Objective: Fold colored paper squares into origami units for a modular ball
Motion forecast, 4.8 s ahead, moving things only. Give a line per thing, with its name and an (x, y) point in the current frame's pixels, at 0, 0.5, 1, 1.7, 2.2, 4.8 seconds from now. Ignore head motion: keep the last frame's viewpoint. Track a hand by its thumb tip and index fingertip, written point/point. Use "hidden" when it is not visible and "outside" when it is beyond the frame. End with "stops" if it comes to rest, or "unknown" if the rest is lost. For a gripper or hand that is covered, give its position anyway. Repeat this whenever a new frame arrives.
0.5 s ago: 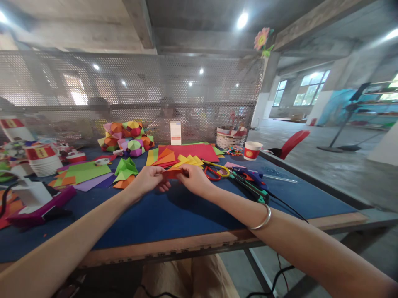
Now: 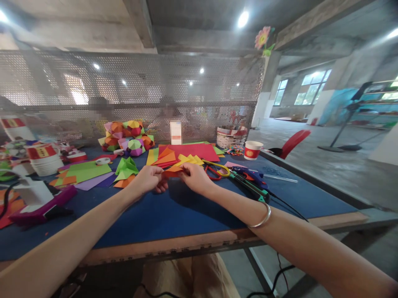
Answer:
left hand: (169, 178)/(166, 182) (171, 177)/(169, 180) (168, 178)/(169, 181) (164, 179)/(165, 184) (167, 177)/(173, 172) (164, 156)/(167, 148)
right hand: (178, 174)/(178, 176) (176, 175)/(176, 179) (173, 181)/(176, 185) (173, 179)/(175, 182) (176, 179)/(175, 184) (187, 151)/(186, 158)

